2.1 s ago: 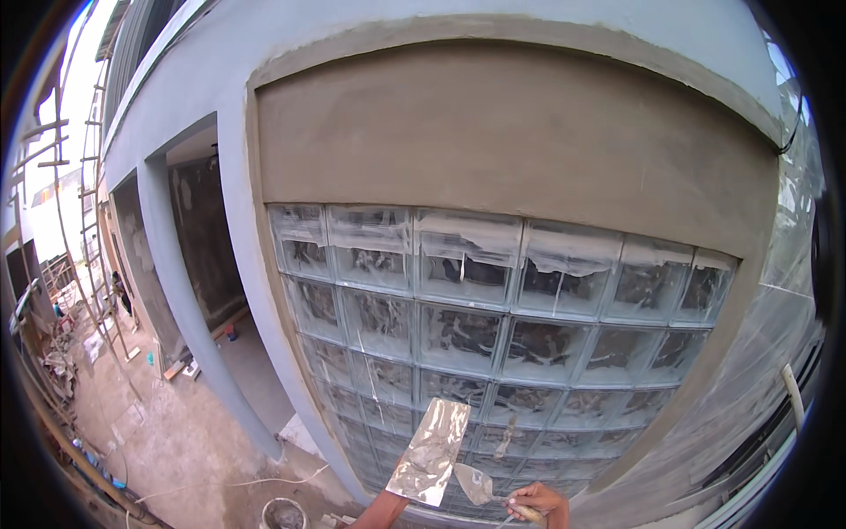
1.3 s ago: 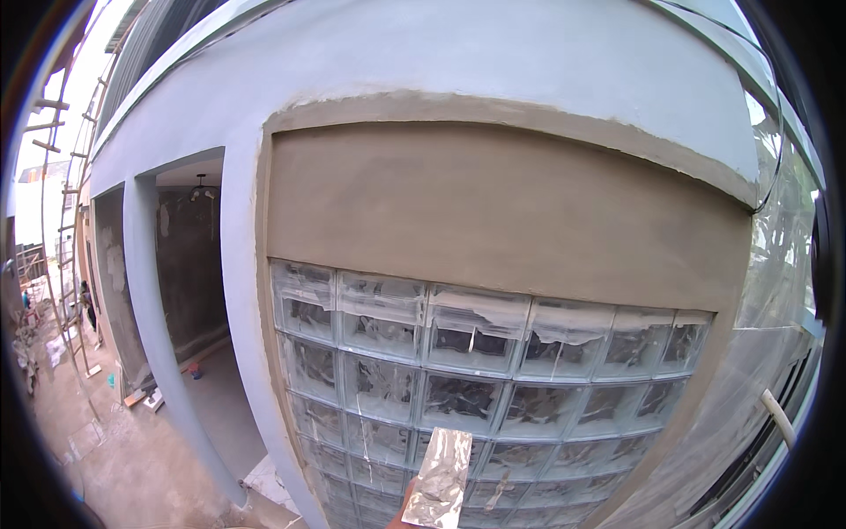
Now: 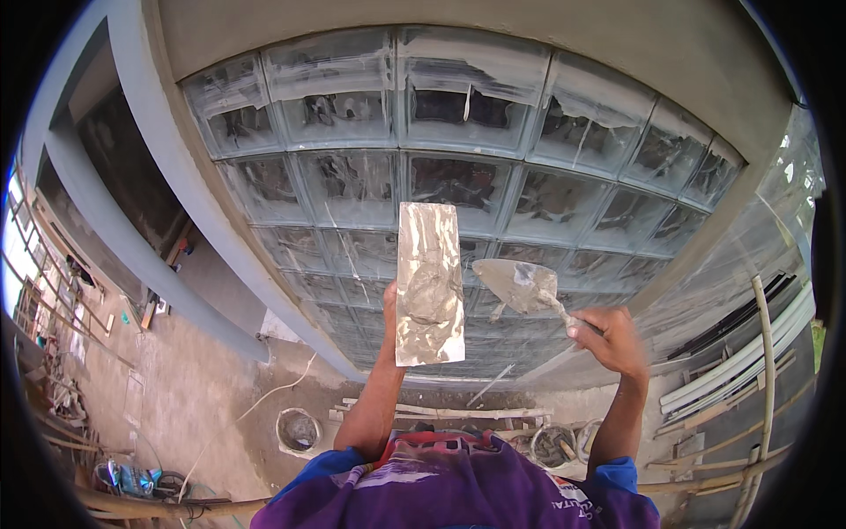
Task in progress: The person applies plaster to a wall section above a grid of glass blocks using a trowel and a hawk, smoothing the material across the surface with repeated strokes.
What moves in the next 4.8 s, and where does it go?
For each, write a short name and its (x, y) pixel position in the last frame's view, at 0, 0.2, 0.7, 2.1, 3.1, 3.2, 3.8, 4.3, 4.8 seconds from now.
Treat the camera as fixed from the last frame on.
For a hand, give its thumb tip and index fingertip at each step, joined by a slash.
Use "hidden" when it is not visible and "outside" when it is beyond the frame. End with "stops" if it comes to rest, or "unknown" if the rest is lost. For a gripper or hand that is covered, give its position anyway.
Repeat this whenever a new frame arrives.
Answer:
rectangular metal plaster hawk: (430, 283) (435, 283) (465, 308) (472, 299) (444, 291) stops
pointed trowel with wooden handle: (539, 295) (536, 293) (566, 257) outside hidden hidden hidden hidden outside
left hand: (405, 277)/(428, 268) (413, 276)/(434, 268) (454, 303)/(464, 290) (458, 291)/(475, 284) (427, 285)/(449, 277) (425, 283)/(450, 276) (423, 282)/(440, 277) (419, 285)/(439, 279) unknown
right hand: (572, 333)/(572, 320) (575, 329)/(579, 308) (591, 298)/(603, 277) outside outside outside outside unknown

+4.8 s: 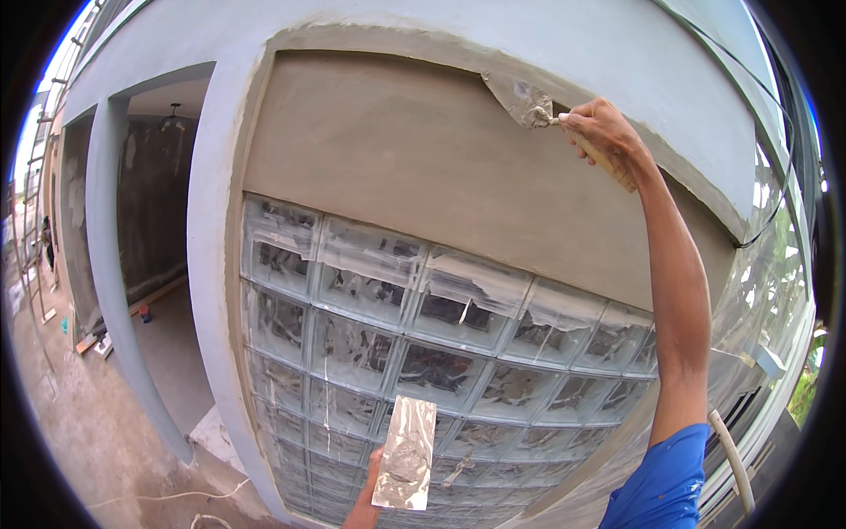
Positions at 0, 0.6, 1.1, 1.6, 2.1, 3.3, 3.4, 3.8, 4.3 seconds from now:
rectangular metal plaster hawk: (405, 452) (404, 453) (421, 451) (411, 449) (411, 449) (406, 425) (408, 425) (412, 435) (419, 445)
pointed trowel with wooden handle: (539, 114) (566, 116) (545, 92) (550, 90) (551, 89) (489, 407) (481, 413) (492, 392) (613, 184)
right hand: (563, 116)/(575, 139) (586, 122)/(602, 143) (566, 115)/(576, 117) (571, 117)/(586, 120) (571, 117)/(586, 121) (528, 416)/(529, 410) (518, 422)/(520, 417) (525, 409)/(528, 399) (619, 229)/(631, 212)

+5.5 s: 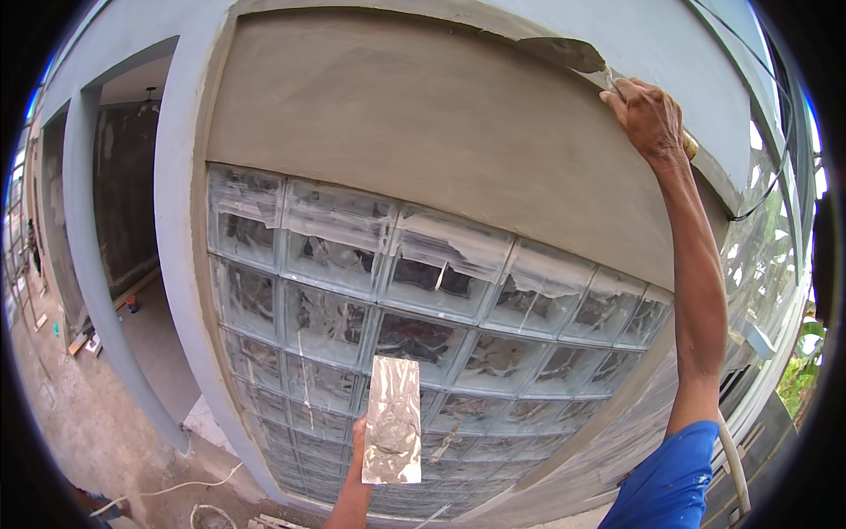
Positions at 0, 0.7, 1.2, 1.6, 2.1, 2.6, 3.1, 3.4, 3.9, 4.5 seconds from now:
rectangular metal plaster hawk: (393, 421) (394, 422) (383, 420) (374, 422) (374, 422) (380, 423) (378, 423) (381, 424) (378, 426) (374, 427)
pointed trowel with wooden handle: (587, 60) (568, 59) (544, 59) (517, 57) (538, 63) (533, 44) (544, 45) (548, 52) (519, 36) (585, 69)
left hand: (376, 412)/(395, 405) (369, 415)/(393, 407) (360, 414)/(385, 407) (356, 416)/(375, 408) (354, 416)/(374, 410) (355, 418)/(381, 411) (355, 417)/(377, 410) (363, 417)/(383, 412) (358, 419)/(379, 412) (351, 420)/(375, 415)
right hand: (605, 91)/(619, 95) (587, 82)/(606, 88) (573, 76)/(588, 91) (540, 59)/(558, 81) (558, 65)/(575, 88) (557, 68)/(572, 72) (563, 67)/(579, 70) (565, 77)/(580, 79) (538, 61)/(555, 63) (600, 96)/(614, 98)

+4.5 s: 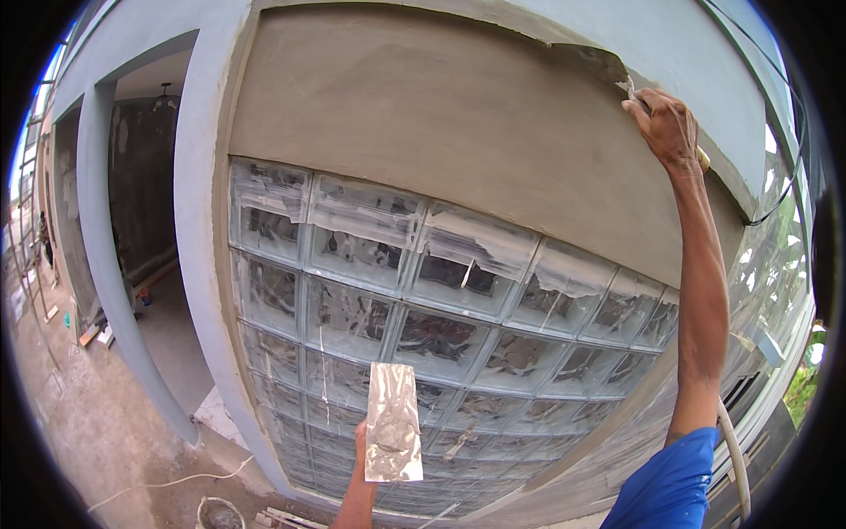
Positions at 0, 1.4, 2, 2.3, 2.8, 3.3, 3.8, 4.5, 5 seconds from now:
rectangular metal plaster hawk: (393, 423) (399, 425) (386, 427) (389, 429) (423, 423) (444, 433) (458, 423) (448, 426) (437, 431)
pointed trowel with wooden handle: (611, 71) (569, 43) (538, 30) (588, 51) (506, 398) (537, 435) (504, 419) (539, 421) (513, 437)
left hand: (370, 416)/(393, 411) (377, 417)/(402, 411) (362, 421)/(386, 414) (367, 422)/(390, 416) (406, 415)/(429, 407) (433, 424)/(451, 417) (453, 421)/(461, 407) (432, 422)/(448, 413) (433, 431)/(429, 415)
right hand: (625, 98)/(639, 101) (585, 69)/(602, 75) (556, 42)/(573, 52) (603, 72)/(618, 86) (550, 404)/(542, 404) (562, 439)/(558, 440) (501, 451)/(516, 441) (565, 459)/(564, 446) (552, 463)/(549, 452)

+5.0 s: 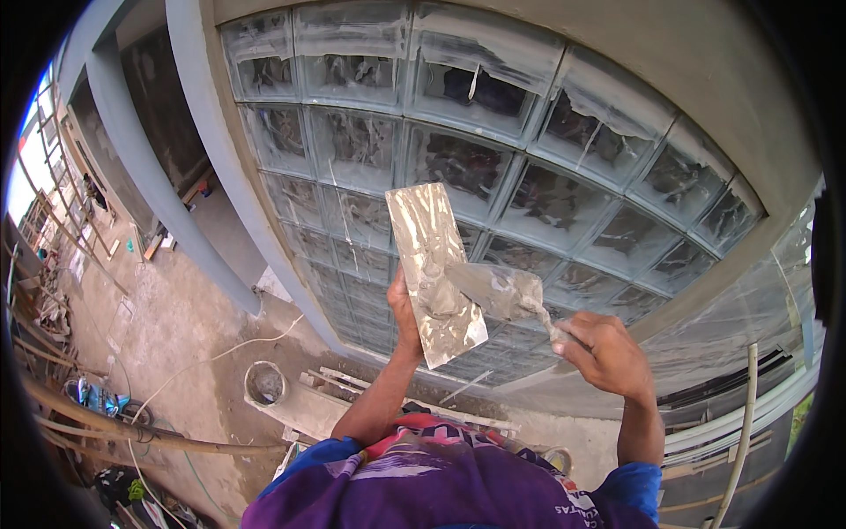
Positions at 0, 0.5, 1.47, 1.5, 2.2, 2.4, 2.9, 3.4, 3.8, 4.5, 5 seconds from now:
rectangular metal plaster hawk: (435, 274) (434, 280) (484, 232) (482, 233) (480, 240) (476, 241) (476, 244) (469, 246) (467, 242) (450, 181) (445, 223)
pointed trowel with wooden handle: (521, 298) (535, 249) hidden hidden hidden hidden hidden hidden hidden (542, 152) (571, 236)
left hand: (428, 272)/(429, 252) (418, 283)/(427, 266) (462, 218)/(490, 211) (460, 220)/(486, 212) (461, 230)/(483, 225) (457, 229)/(481, 224) (457, 235)/(479, 230) (453, 235)/(474, 229) (453, 232)/(473, 226) (426, 164)/(451, 160) (424, 203)/(446, 192)
right hand: (560, 348)/(562, 330) (566, 298)/(574, 271) unknown

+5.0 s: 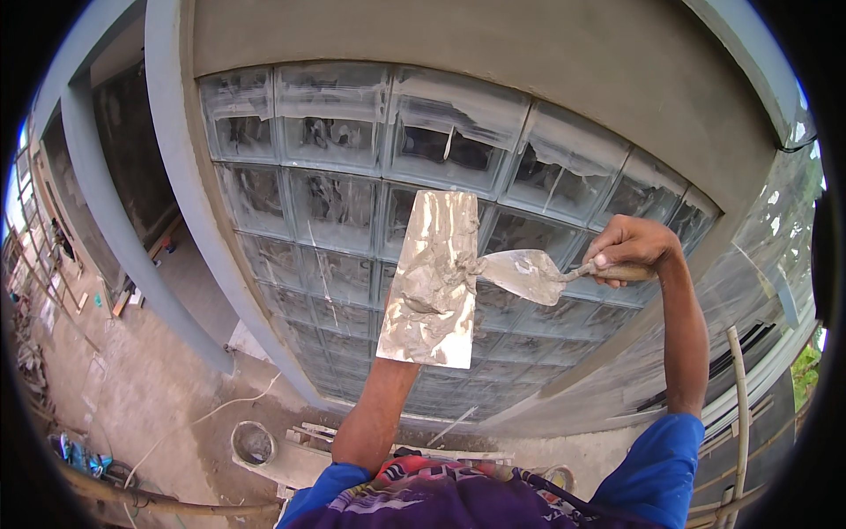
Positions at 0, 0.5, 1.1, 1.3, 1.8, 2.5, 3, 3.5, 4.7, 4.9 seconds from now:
rectangular metal plaster hawk: (432, 279) (431, 291) (438, 320) (449, 329) (452, 320) (425, 303) (415, 302) (432, 307) stops
pointed trowel with wooden handle: (547, 276) (510, 297) (539, 316) (532, 305) (579, 240) outside outside outside outside outside
left hand: (411, 263)/(429, 250) (415, 275)/(426, 260) (404, 315)/(427, 301) (425, 327)/(438, 312) (429, 315)/(448, 308) (400, 296)/(425, 289) (394, 291)/(418, 285) (411, 297)/(431, 292) unknown
right hand: (597, 267)/(590, 275) (521, 335)/(533, 316) (560, 342)/(569, 329) (555, 336)/(564, 320) (594, 277)/(611, 261) outside outside outside outside outside

